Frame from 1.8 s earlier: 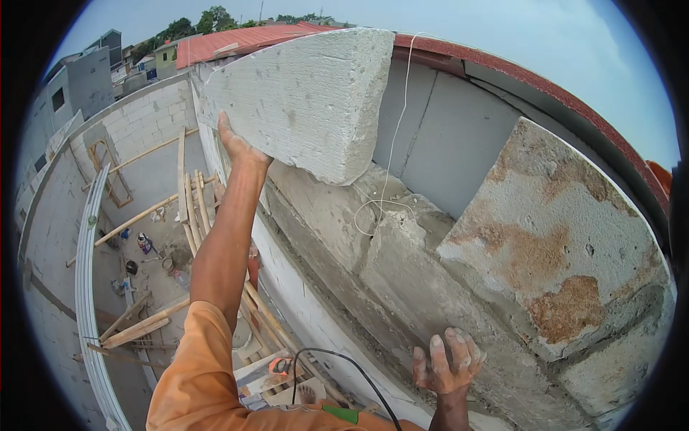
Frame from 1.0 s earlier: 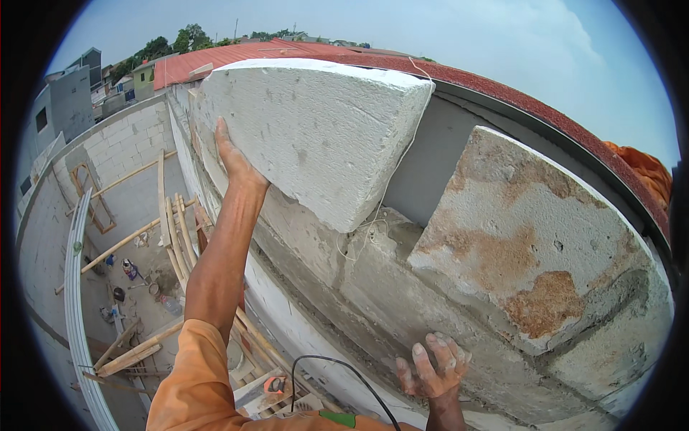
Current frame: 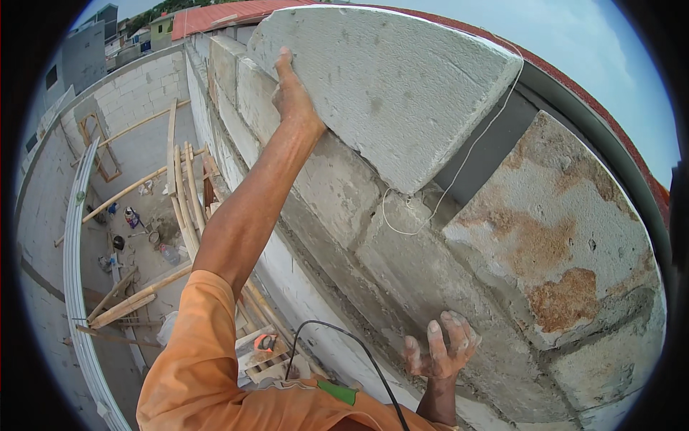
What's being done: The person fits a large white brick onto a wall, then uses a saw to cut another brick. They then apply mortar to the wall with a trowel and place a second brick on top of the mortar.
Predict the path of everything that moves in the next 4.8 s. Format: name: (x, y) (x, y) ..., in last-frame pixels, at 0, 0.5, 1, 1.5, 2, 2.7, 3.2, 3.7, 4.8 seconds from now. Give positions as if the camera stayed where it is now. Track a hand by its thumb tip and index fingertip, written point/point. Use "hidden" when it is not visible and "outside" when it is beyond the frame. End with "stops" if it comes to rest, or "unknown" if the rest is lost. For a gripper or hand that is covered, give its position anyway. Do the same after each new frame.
large tapered white brick: (385, 92) (387, 92) (377, 90) (387, 87) (365, 89) (375, 88) (380, 90) stops
left hand: (286, 50)/(306, 58) (294, 50)/(291, 69) (291, 52)/(275, 74) (302, 55)/(282, 77) (303, 54)/(281, 74) (306, 54)/(282, 73) (313, 54)/(282, 72) (308, 54)/(280, 71) (319, 51)/(292, 66)
right hand: (413, 340)/(429, 323) (411, 341)/(426, 326) (449, 339)/(469, 319) (588, 258)/(616, 195) (484, 126)/(440, 47) (499, 114)/(446, 52) (554, 94)/(556, 46) (566, 77)/(553, 63) (565, 74)/(495, 30)

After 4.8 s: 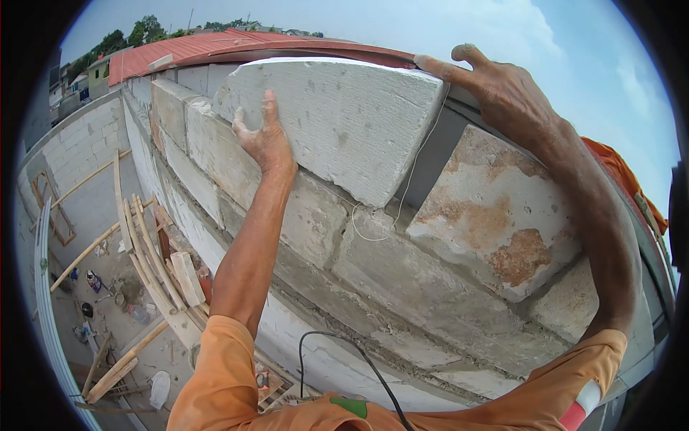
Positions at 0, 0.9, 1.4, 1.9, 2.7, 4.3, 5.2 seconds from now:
large tapered white brick: (334, 124) (338, 125) (337, 124) (337, 123) (352, 131) (352, 138) (338, 129)
left hand: (274, 94)/(245, 108) (277, 95)/(247, 110) (272, 96)/(241, 109) (272, 97)/(243, 109) (299, 107)/(260, 117) (360, 64)/(361, 47) (255, 113)/(227, 77)
right hand: (486, 82)/(425, 60) (473, 97)/(431, 71) (466, 111)/(426, 93) (467, 122)/(431, 103) (481, 101)/(429, 94) (484, 101)/(473, 92) (469, 168)/(464, 97)

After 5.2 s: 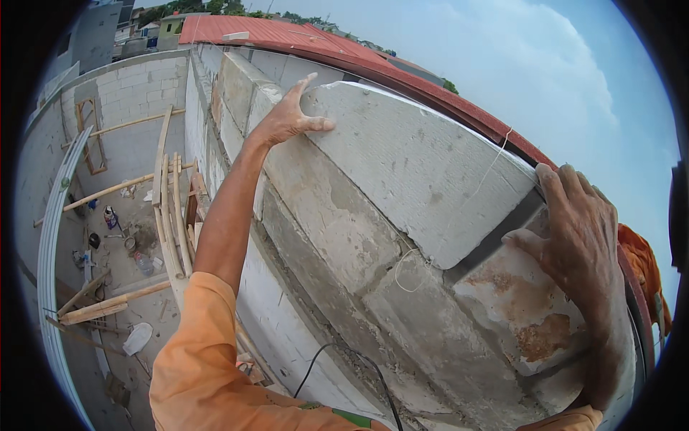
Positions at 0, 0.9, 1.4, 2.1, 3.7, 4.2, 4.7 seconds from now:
large tapered white brick: (415, 167) (421, 179) (419, 181) (414, 173) (426, 175) (418, 174) (420, 181)
left hand: (331, 121)/(309, 75) (317, 131)/(298, 87) (313, 93)/(316, 101) (309, 85)/(316, 106) (319, 85)/(325, 98) (315, 85)/(324, 102) (313, 85)/(320, 100)
right hand: (526, 242)/(543, 174) (528, 218)/(537, 169) (539, 204)/(542, 172) (539, 215)/(545, 181) (590, 275)/(603, 239) (590, 297)/(615, 270) (585, 298)/(614, 271)

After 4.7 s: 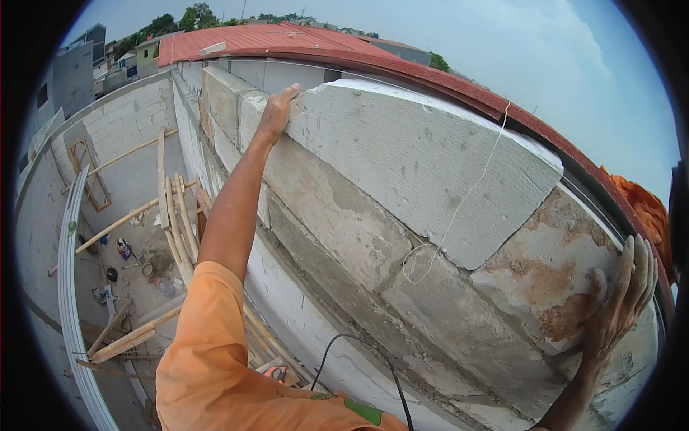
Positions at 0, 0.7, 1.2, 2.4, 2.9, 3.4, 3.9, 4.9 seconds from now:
right hand: (606, 272)/(633, 242) (601, 269)/(626, 240) (601, 270)/(624, 244) (613, 267)/(626, 244) (612, 268)/(626, 243) (608, 269)/(621, 243) stops

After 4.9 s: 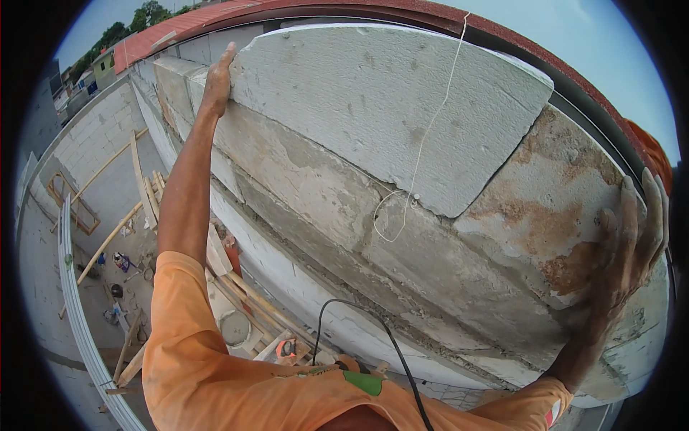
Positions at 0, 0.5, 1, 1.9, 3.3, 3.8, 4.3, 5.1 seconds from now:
large tapered white brick: (390, 108) (391, 100) (396, 91) (385, 85) (391, 96) (390, 100) (389, 98) (337, 88)
left hand: (230, 46)/(248, 53) (226, 45)/(244, 52) (228, 76)/(238, 82) (248, 61)/(261, 40) (252, 52)/(272, 35) (255, 51)/(272, 34) (263, 58)/(271, 35) (213, 79)/(224, 47)
right hand: (619, 214)/(628, 181) (623, 212)/(633, 182) (617, 212)/(633, 177) (604, 198)/(623, 177) (623, 215)/(635, 181) (621, 216)/(632, 183) (621, 218)/(632, 179) (618, 205)/(628, 173)

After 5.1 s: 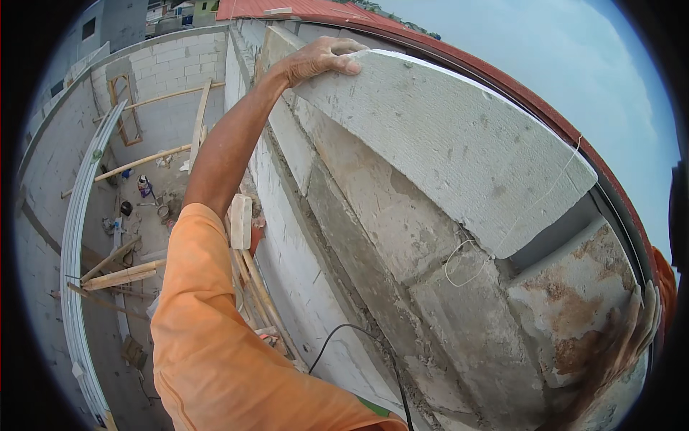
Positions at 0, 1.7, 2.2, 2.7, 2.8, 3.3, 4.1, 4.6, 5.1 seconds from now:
large tapered white brick: (452, 140) (163, 185) (166, 253) (221, 291) (237, 292) (241, 287) (280, 302) (280, 300) (275, 326)
left hand: (357, 77)/(367, 51) (120, 162)/(145, 85) (148, 261)/(159, 198) (203, 305)/(230, 255) (216, 311)/(245, 263) (244, 298)/(256, 255) (261, 352)/(271, 349) (265, 340)/(275, 336) (252, 360)/(256, 353)

